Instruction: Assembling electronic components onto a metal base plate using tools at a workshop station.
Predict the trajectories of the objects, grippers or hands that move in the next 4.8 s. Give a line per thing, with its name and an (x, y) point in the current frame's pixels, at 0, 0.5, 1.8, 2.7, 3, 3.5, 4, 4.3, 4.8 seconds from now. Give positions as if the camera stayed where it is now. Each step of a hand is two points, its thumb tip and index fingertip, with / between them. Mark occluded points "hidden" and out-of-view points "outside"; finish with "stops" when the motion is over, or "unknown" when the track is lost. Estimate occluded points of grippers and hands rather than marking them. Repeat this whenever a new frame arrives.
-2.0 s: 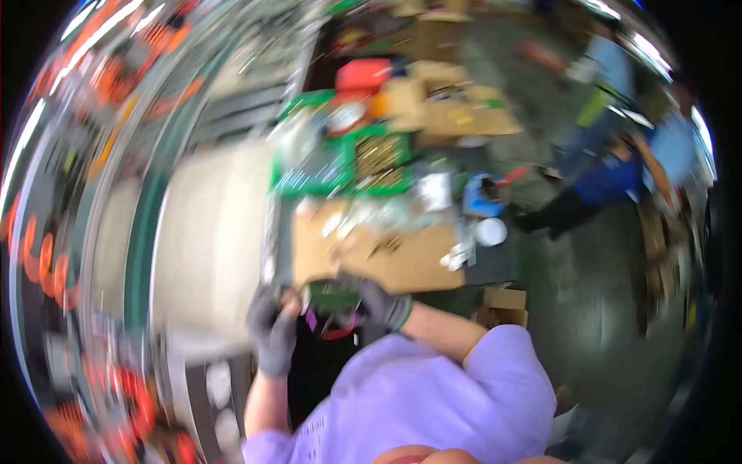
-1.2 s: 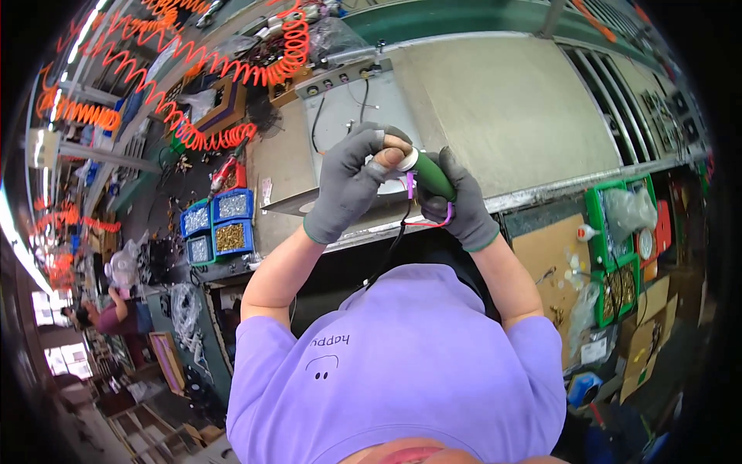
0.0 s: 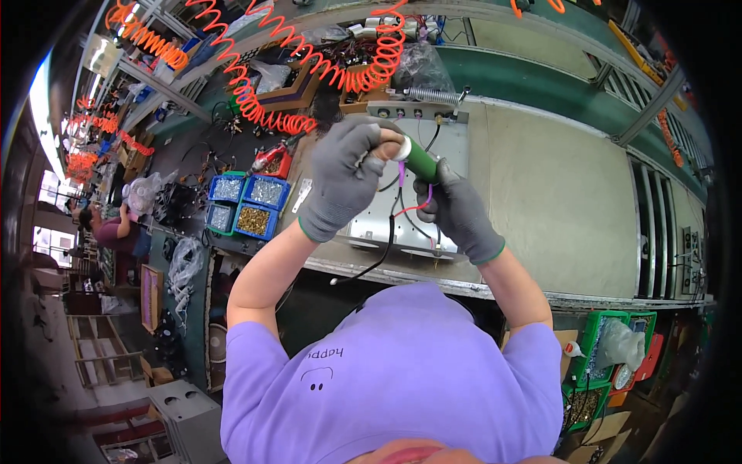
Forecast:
green cylindrical resistor with wires: (419, 161) (434, 152) (524, 192) (367, 207) (366, 206) (361, 207) (363, 213) stops
gray metal base plate: (406, 183) (406, 183) (391, 164) (369, 172) (369, 171) (373, 170) (366, 174) stops
left hand: (392, 143)/(392, 137) (401, 127)/(399, 107) (354, 148)/(343, 151) (321, 196)/(323, 187) (328, 199)/(331, 189) (329, 199)/(334, 195) (330, 202)/(329, 191) stops
right hand: (447, 157)/(420, 172) (448, 142)/(427, 161) (531, 179)/(518, 192) (382, 196)/(381, 215) (381, 197)/(379, 215) (380, 202)/(378, 217) (391, 233)/(387, 210) (388, 237)/(385, 227) (419, 233)/(421, 236)

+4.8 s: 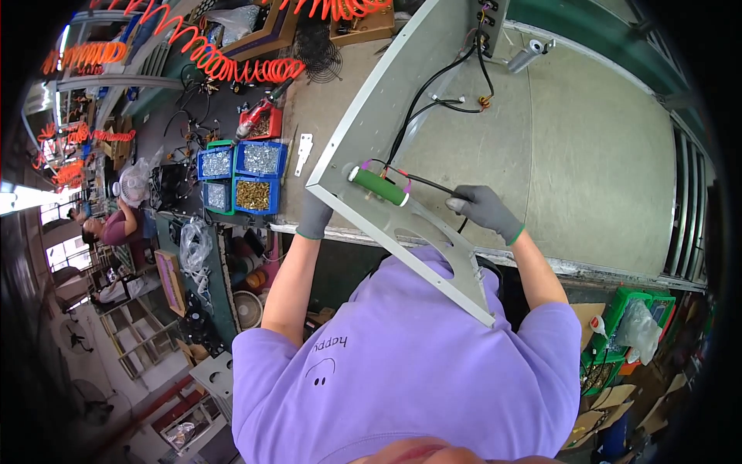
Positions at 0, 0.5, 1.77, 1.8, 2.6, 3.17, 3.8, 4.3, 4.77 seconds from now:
green cylindrical resistor with wires: (378, 186) (383, 193) stops
gray metal base plate: (380, 139) (378, 142) (393, 144) (393, 143) (393, 141) stops
left hand: (338, 178)/(337, 163) (342, 185)/(343, 171) (350, 182)/(357, 173) stops
right hand: (451, 206)/(453, 204) (527, 213)/(515, 218) (413, 221)/(408, 201) (413, 221)/(408, 201) (415, 216)/(410, 199) (411, 211)/(405, 205) (415, 215)/(415, 210) (406, 220)/(418, 206) (410, 219)/(413, 210)

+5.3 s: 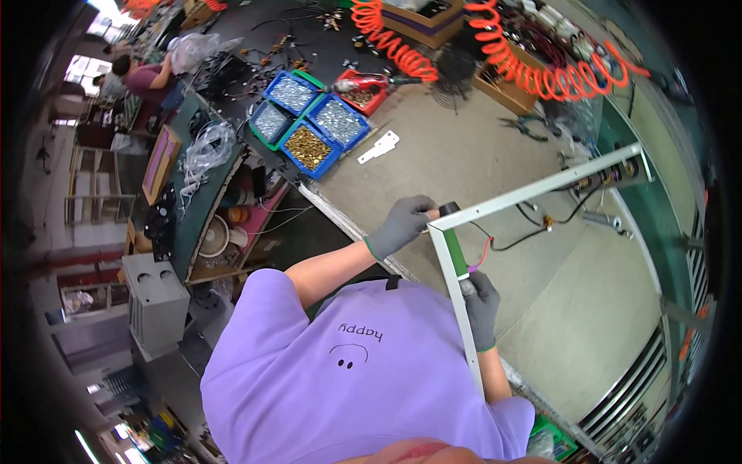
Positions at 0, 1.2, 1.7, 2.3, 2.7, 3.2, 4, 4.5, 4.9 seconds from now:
green cylindrical resistor with wires: (456, 252) hidden (471, 267) (477, 281) (474, 274) (474, 271) (443, 254) (446, 253) (451, 257)
gray metal base plate: (493, 220) (500, 222) (503, 218) (508, 220) (509, 217) (507, 217) (521, 205) stops
left hand: (438, 214)/(435, 215) (372, 179)/(371, 177) (417, 185)/(420, 181) (442, 213)/(447, 214) (440, 216)/(441, 217) (439, 214)/(440, 217) stops
right hand: (464, 281)/(463, 273) (480, 276)/(474, 270) (467, 279)/(467, 267) (469, 285)/(471, 273) (467, 283)/(470, 271) (467, 282)/(469, 269) (456, 282)/(458, 266) stops

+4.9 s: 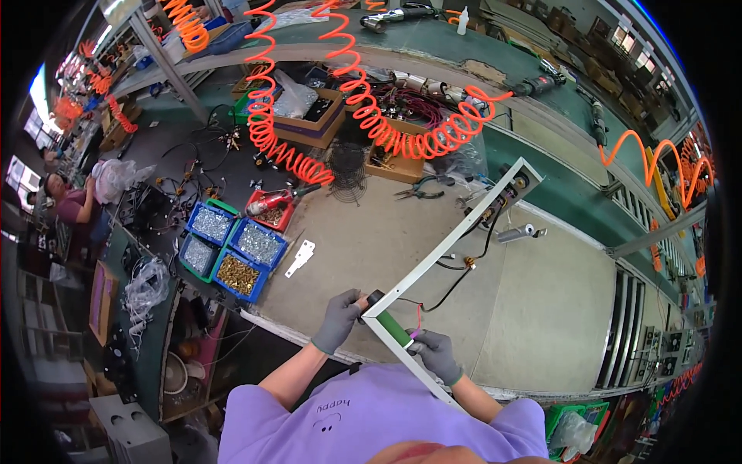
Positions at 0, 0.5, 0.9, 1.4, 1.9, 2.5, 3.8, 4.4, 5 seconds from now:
green cylindrical resistor with wires: (394, 329) (399, 326) (410, 331) (421, 331) (421, 332) (420, 331) (421, 331) (418, 331) (412, 334)
gray metal base plate: (435, 261) (431, 271) (431, 281) (432, 273) (431, 272) (431, 272) (431, 270) (430, 271) (437, 283)
left hand: (364, 298)/(370, 302) (366, 294)/(375, 294) (369, 297)/(376, 302) (371, 299)/(380, 299) (372, 297)/(381, 298) (372, 298)/(379, 300) (368, 302)/(367, 280) (371, 306)/(371, 281) (371, 306)/(373, 285)

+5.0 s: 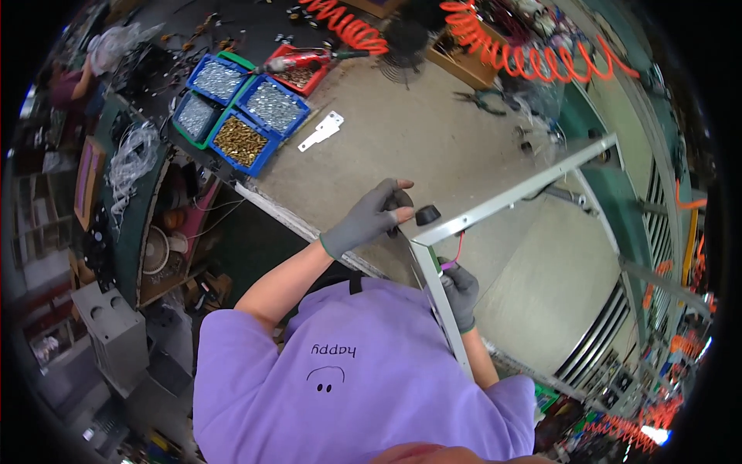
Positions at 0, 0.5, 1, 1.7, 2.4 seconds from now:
green cylindrical resistor with wires: (436, 260) (415, 247) (406, 244) (415, 247) (416, 247)
gray metal base plate: (481, 212) (461, 200) (440, 198) (458, 198) (460, 197)
left hand: (400, 213)/(406, 187) (391, 209)/(395, 206) (381, 210)/(392, 204) (395, 211)/(399, 209) (395, 213)/(399, 212)

